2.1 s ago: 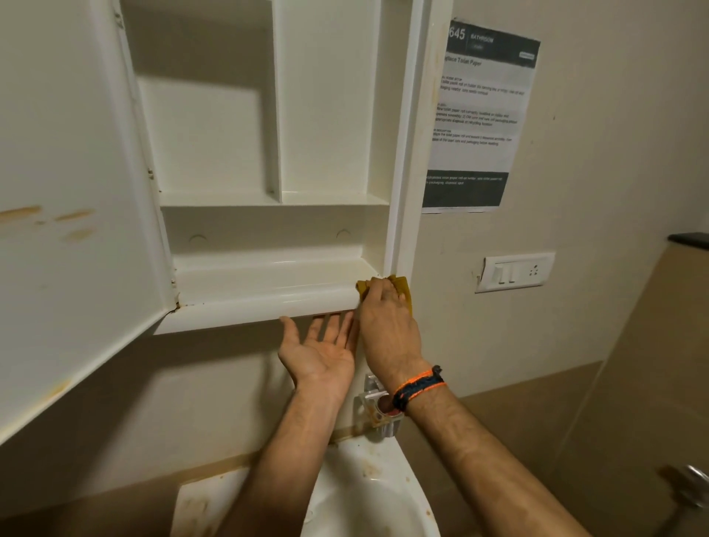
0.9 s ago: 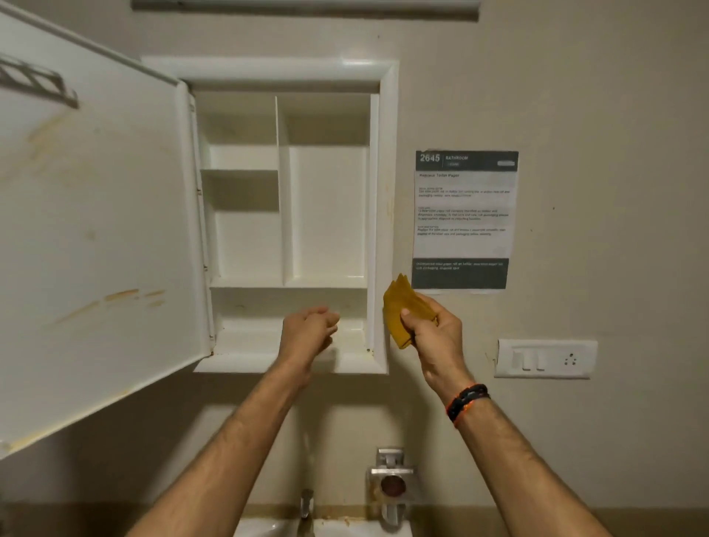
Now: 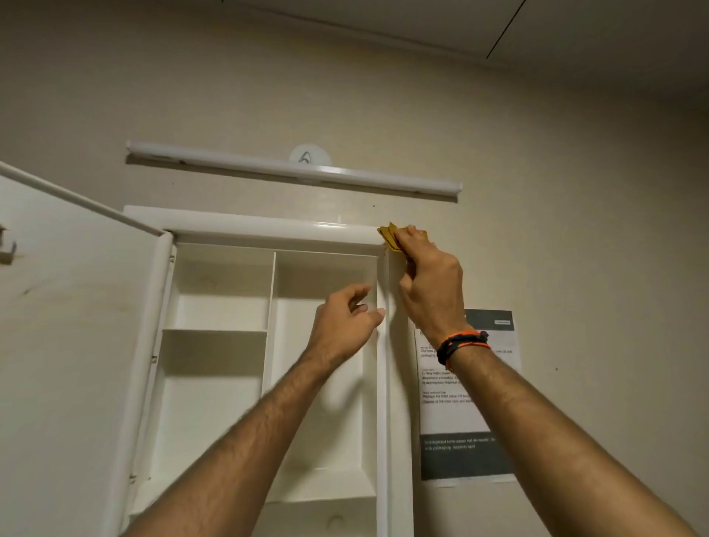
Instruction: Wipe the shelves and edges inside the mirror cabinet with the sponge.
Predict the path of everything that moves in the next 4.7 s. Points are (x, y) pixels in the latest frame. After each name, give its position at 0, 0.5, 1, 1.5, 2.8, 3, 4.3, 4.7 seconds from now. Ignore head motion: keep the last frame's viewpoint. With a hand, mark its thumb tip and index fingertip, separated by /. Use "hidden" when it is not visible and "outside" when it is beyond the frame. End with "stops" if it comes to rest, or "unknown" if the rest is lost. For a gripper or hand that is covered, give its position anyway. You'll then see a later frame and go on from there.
yellow sponge cloth: (391, 237) (381, 237) (390, 315) (390, 314) (392, 488) (392, 415) outside outside
left hand: (382, 308)/(369, 282) (354, 282)/(376, 284) (352, 324)/(378, 318) (350, 347)/(373, 342) (340, 424)/(373, 426) (336, 421)/(366, 428) (363, 533)/(350, 478) outside/(346, 478)
right hand: (412, 265)/(397, 226) (376, 260)/(387, 220) (382, 349)/(386, 307) (385, 346)/(389, 305) (390, 533)/(385, 478) (390, 452)/(388, 407) outside outside

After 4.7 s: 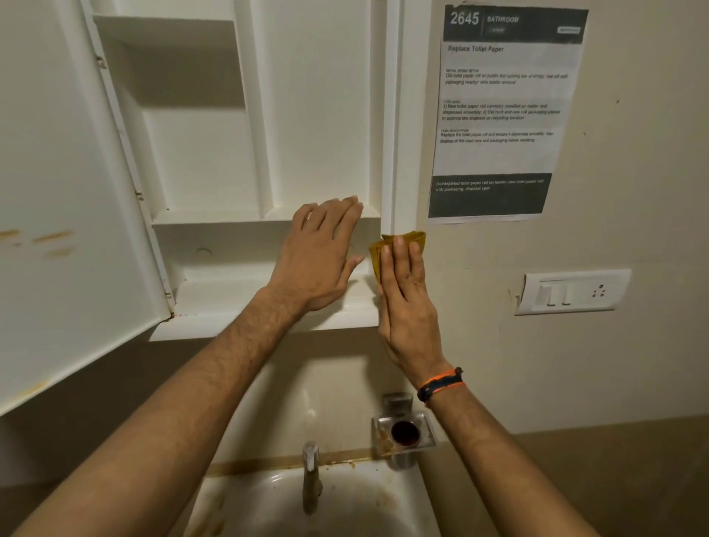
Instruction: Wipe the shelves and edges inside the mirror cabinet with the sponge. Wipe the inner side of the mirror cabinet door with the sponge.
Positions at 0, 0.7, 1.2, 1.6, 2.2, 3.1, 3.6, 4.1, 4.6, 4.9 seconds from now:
yellow sponge cloth: (395, 252) (392, 311) (401, 295) (339, 284) (253, 275) outside outside outside outside outside
white mirror cabinet door: (64, 166) (64, 166) (64, 166) (64, 166) (64, 166) (64, 166) outside outside outside outside
left hand: (359, 254)/(352, 205) (356, 256)/(356, 196) (400, 331)/(378, 245) (344, 285)/(328, 279) (219, 310)/(261, 274) outside unknown
right hand: (387, 287)/(391, 248) (411, 375)/(386, 306) (413, 301)/(395, 274) (355, 270)/(363, 247) (248, 248)/(224, 252) outside outside outside outside outside

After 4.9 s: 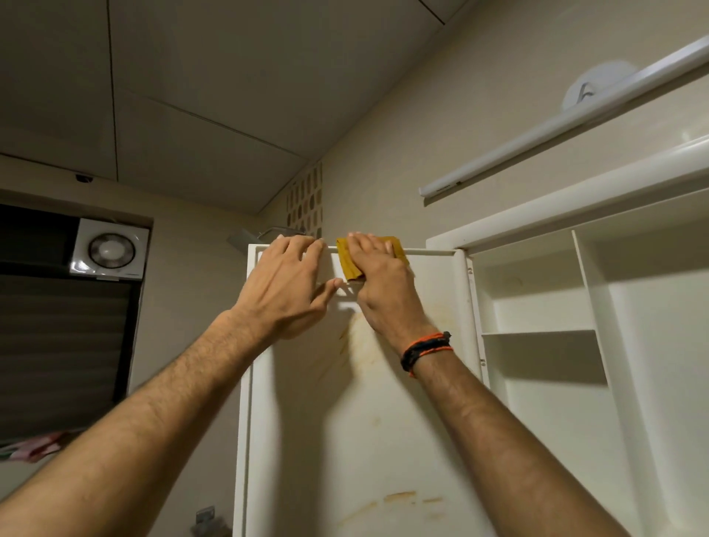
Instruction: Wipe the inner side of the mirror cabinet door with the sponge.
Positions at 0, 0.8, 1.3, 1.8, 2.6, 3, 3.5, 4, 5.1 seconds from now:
yellow sponge cloth: (366, 256) (300, 256) (262, 266) (271, 404) outside (260, 527) outside outside outside
white mirror cabinet door: (363, 419) (338, 418) (331, 427) (341, 438) (364, 410) (366, 407) (369, 406) (373, 406) (377, 412)
left hand: (341, 274)/(320, 239) (243, 246)/(265, 252) (193, 274)/(257, 281) (173, 392)/(246, 389) (161, 517)/(242, 511) outside outside outside outside
right hand: (369, 272)/(350, 227) (308, 272)/(287, 226) (250, 278)/(236, 241) (280, 443)/(249, 380) outside/(234, 523) outside/(243, 499) outside outside outside

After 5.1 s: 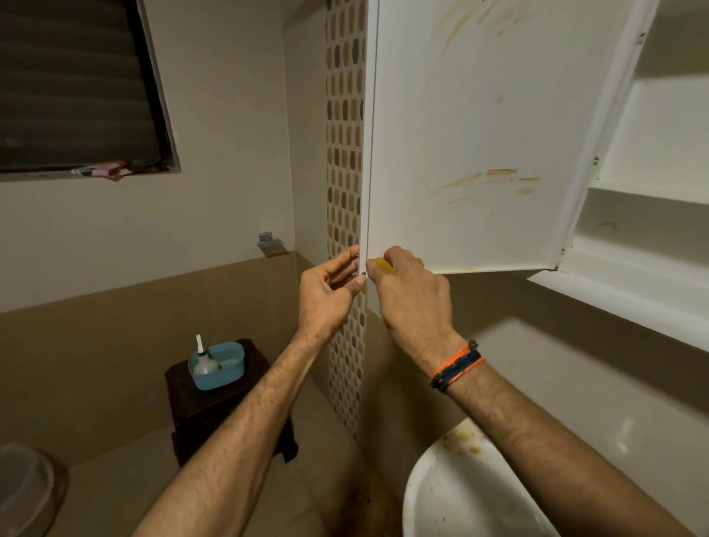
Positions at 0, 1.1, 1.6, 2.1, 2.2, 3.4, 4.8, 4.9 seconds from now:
yellow sponge cloth: (390, 265) (440, 277) (440, 270) (434, 267) (430, 267) (467, 277) (531, 275) (529, 276)
white mirror cabinet door: (496, 94) (506, 98) (509, 104) (508, 103) (509, 104) (509, 108) (514, 103) (514, 101)
left hand: (362, 279)/(353, 248) (394, 284)/(386, 273) (396, 282)/(398, 282) (396, 282)/(397, 283) (394, 284)/(397, 284) (434, 270)/(436, 275) (469, 268)/(471, 275) (470, 268)/(472, 275)
right hand: (381, 283)/(374, 262) (436, 311)/(420, 283) (430, 282)/(416, 270) (420, 279)/(418, 272) (412, 279)/(412, 275) (458, 297)/(449, 272) (530, 291)/(516, 267) (529, 286)/(515, 264)

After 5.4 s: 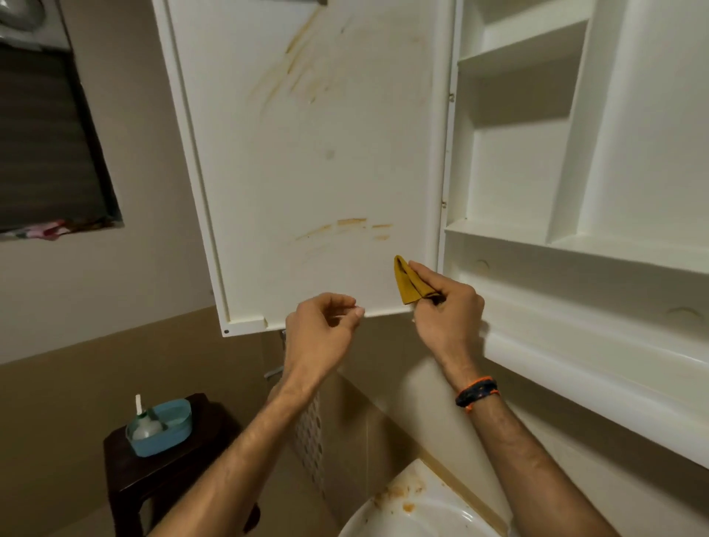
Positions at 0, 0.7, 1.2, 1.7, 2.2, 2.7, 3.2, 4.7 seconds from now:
yellow sponge cloth: (413, 282) (398, 25) outside (363, 4) outside outside (403, 4) (354, 39)
white mirror cabinet door: (321, 138) (321, 138) (308, 127) (306, 122) (304, 120) stops
left hand: (362, 307)/(357, 302) (255, 47)/outside (216, 22)/outside (218, 18)/outside (218, 16)/outside (221, 14)/outside (219, 17)/outside (215, 15)/outside
right hand: (428, 302)/(413, 262) (423, 48)/outside (360, 9)/outside (355, 49)/outside (339, 7)/outside outside (383, 20)/outside (337, 62)/outside

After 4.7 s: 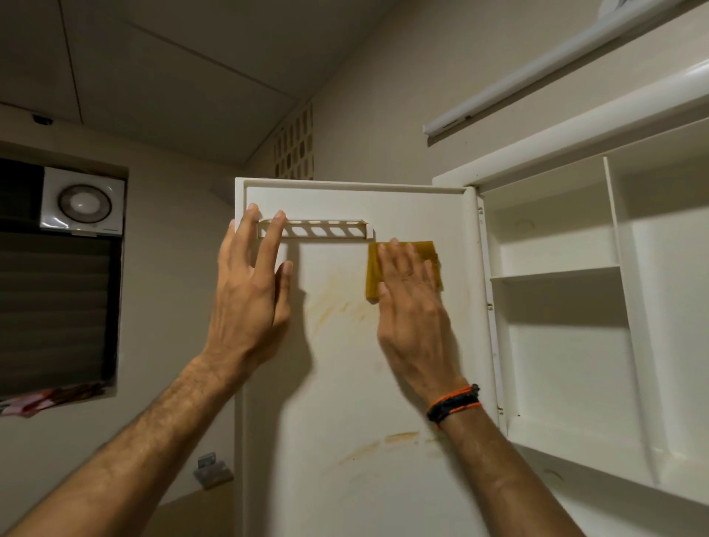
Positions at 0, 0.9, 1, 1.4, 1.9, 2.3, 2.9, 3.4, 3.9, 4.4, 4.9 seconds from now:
yellow sponge cloth: (403, 269) (317, 271) (293, 269) (284, 284) (374, 294) (446, 286) (365, 327) (287, 346) (389, 334) (451, 355) (360, 362)
left hand: (285, 259)/(277, 212) (216, 265)/(218, 233) (210, 265)/(221, 235) (212, 289)/(228, 260) (229, 317)/(233, 286) (229, 320)/(232, 288) (247, 350)/(226, 298) (243, 397)/(228, 336) (244, 405)/(230, 345) (244, 423)/(230, 361) (244, 439)/(229, 374)
right hand: (387, 286)/(391, 240) (289, 290)/(300, 245) (263, 288)/(274, 240) (253, 307)/(262, 259) (359, 314)/(364, 269) (434, 303)/(442, 263) (338, 350)/(349, 302) (262, 377)/(265, 325) (375, 356)/(380, 310) (435, 374)/(445, 331) (335, 387)/(345, 337)

